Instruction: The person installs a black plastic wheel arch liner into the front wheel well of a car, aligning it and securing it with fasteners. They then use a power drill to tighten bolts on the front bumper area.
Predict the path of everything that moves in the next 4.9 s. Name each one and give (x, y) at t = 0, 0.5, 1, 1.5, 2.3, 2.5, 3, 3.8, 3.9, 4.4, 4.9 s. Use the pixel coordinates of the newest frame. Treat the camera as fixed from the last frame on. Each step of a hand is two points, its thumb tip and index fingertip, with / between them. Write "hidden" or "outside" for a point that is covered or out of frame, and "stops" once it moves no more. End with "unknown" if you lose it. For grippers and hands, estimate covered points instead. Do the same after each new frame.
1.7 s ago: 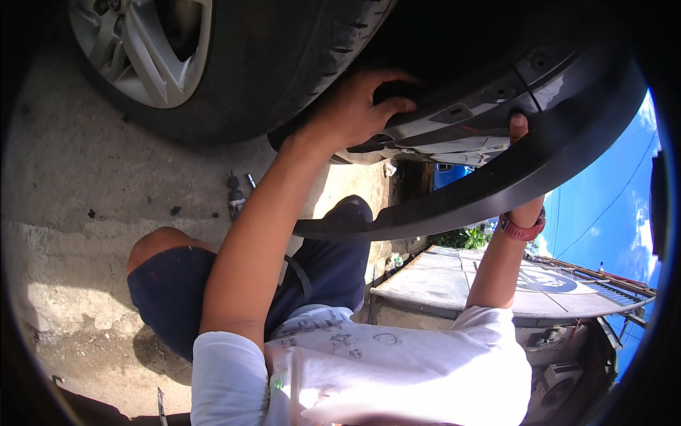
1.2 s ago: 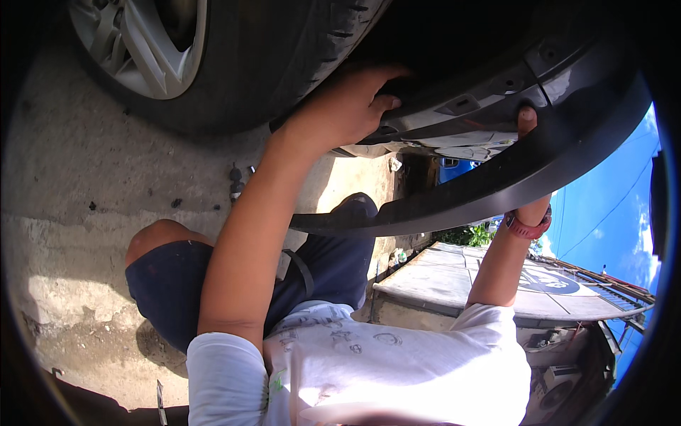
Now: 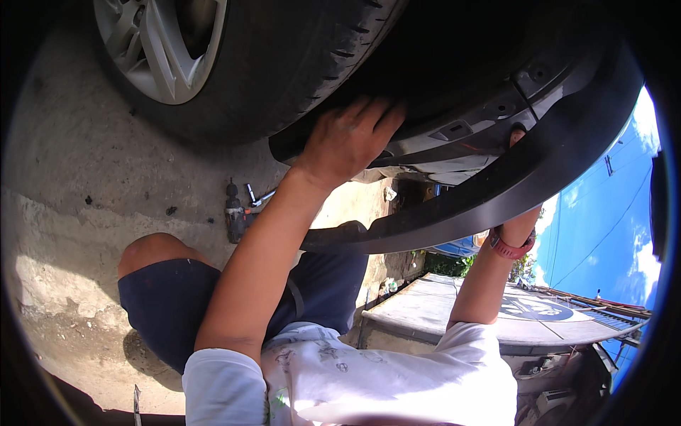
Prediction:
black plastic wheel well liner: (436, 69) (439, 66) (441, 70) (444, 70) (454, 74) (455, 73) (453, 64) (407, 22) (421, 34) (474, 98) (466, 108)
curved black plastic fender flare: (521, 179) (517, 171) (531, 186) (534, 189) (544, 194) (545, 194) (541, 186) (384, 69) (351, 56) outside outside
left hand: (371, 120)/(397, 101) (387, 126)/(422, 127) (377, 120)/(416, 118) (382, 130)/(421, 128) (396, 124)/(427, 99) (393, 125)/(421, 100) (389, 122)/(415, 101) (445, 101)/(447, 81) (452, 89)/(441, 75) (493, 78)/(478, 60) (487, 78)/(473, 67)
right hand: (511, 154)/(523, 138) (509, 141)/(524, 121) (510, 134)/(536, 114) (510, 128)/(547, 111) (507, 126)/(561, 113) (503, 125)/(560, 111) (495, 114)/(564, 106) (523, 112)/(597, 133) (523, 116)/(598, 133) (525, 132)/(577, 114) (539, 135)/(577, 110)

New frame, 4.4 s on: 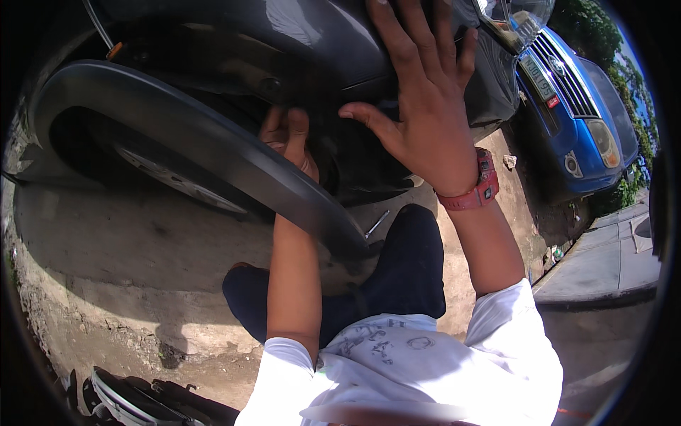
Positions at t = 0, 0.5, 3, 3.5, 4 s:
black plastic wheel well liner: (314, 122) (322, 131) (328, 173) (329, 175) (309, 154)
left hand: (295, 106)/(298, 93) (297, 109)/(303, 98) (299, 117)/(260, 88) (298, 119)/(265, 93) (281, 127)/(263, 113)

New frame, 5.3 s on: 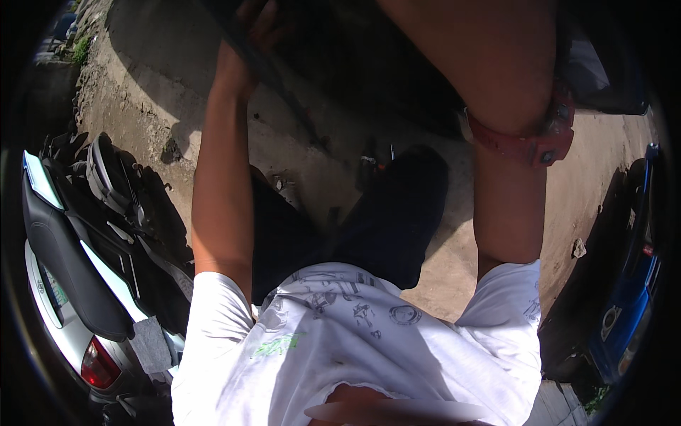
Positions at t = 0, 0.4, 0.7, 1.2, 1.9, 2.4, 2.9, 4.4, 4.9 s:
black plastic wheel well liner: (330, 43) (355, 26) (362, 18) outside outside outside outside outside outside
left hand: (264, 13)/outside (327, 1)/outside outside outside outside (384, 31)/(389, 13) (384, 37)/(381, 15) (389, 8)/(379, 2) outside

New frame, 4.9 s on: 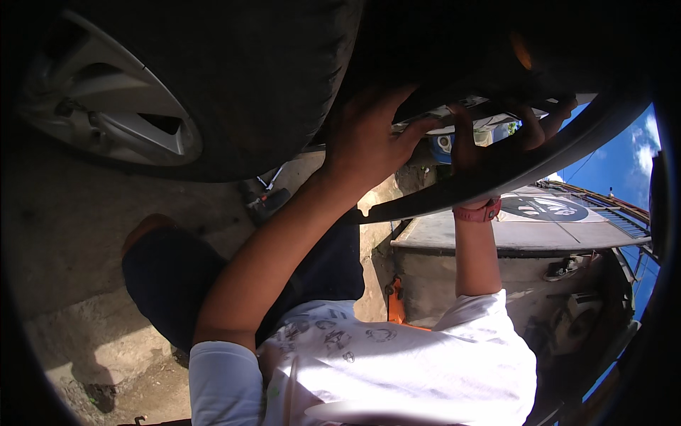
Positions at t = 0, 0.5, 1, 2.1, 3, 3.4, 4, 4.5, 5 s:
black plastic wheel well liner: (436, 64) (402, 79) (346, 108) hidden hidden hidden hidden (314, 166) (314, 166)
small black plastic clip: hidden hidden hidden hidden hidden (154, 327) (126, 245) (214, 233) (273, 189)
left hand: (431, 121)/(416, 86) (395, 97)/(370, 66) (384, 78)/(313, 33) unknown
right hand: (458, 103)/(497, 97) (501, 137)/(534, 124) (373, 180)/(385, 175) (223, 202)/(223, 198) (196, 238)/(191, 234) (164, 254)/(162, 244) (162, 247)/(159, 232) (242, 233)/(221, 237) (308, 260)/(300, 255)

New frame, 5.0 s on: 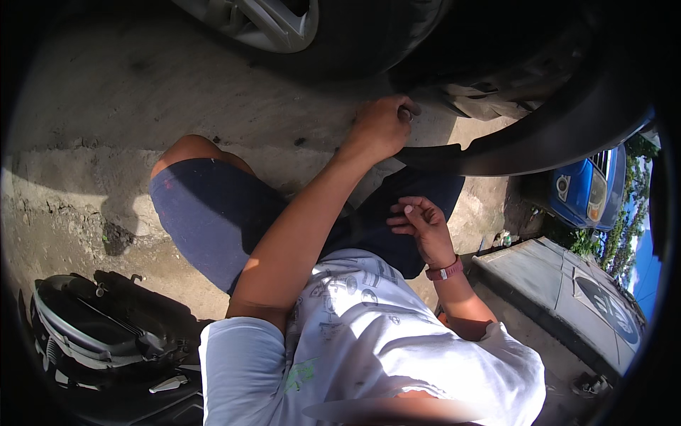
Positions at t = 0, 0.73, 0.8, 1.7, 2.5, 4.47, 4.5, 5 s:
black plastic wheel well liner: (468, 48) (461, 58) (461, 58) (468, 48) (439, 59) (429, 72) (431, 74) (433, 76)
small black plastic clip: (408, 211) (446, 109) (446, 108) (449, 92) hidden hidden hidden hidden
left hand: (405, 112)/(410, 110) (395, 89)/(390, 76) (404, 88)/(395, 73) (417, 106)/(390, 72) (401, 82)/(403, 79) (397, 82)/(390, 72) (396, 80)/(387, 70) (389, 73)/(387, 67)
right hand: (407, 206)/(400, 200) (445, 111)/(453, 107) (444, 108)/(453, 107) (446, 92)/(451, 95) (439, 100)/(448, 99) (410, 111)/(415, 88) (406, 111)/(410, 88) (402, 110)/(402, 86)

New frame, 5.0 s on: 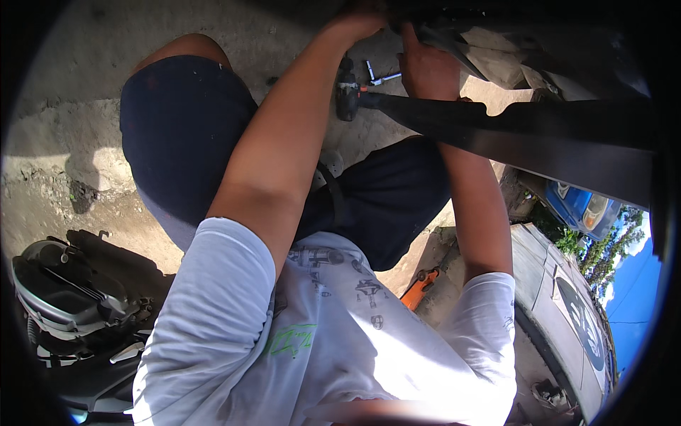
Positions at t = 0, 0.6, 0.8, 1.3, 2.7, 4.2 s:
black plastic wheel well liner: (447, 11) (442, 7) (443, 6) (481, 5) outside hidden
small black plastic clip: hidden hidden hidden (419, 49) (464, 61) hidden
left hand: (390, 10)/(389, 5) (387, 11)/(391, 8) (386, 15)/(390, 13) (405, 10)/(395, 1) (482, 40)/outside (504, 25)/(483, 1)
right hand: (400, 55)/(404, 26) (394, 57)/(394, 21) (391, 55)/(392, 24) (431, 39)/(426, 48) (477, 56)/(466, 59) (484, 72)/(476, 65)

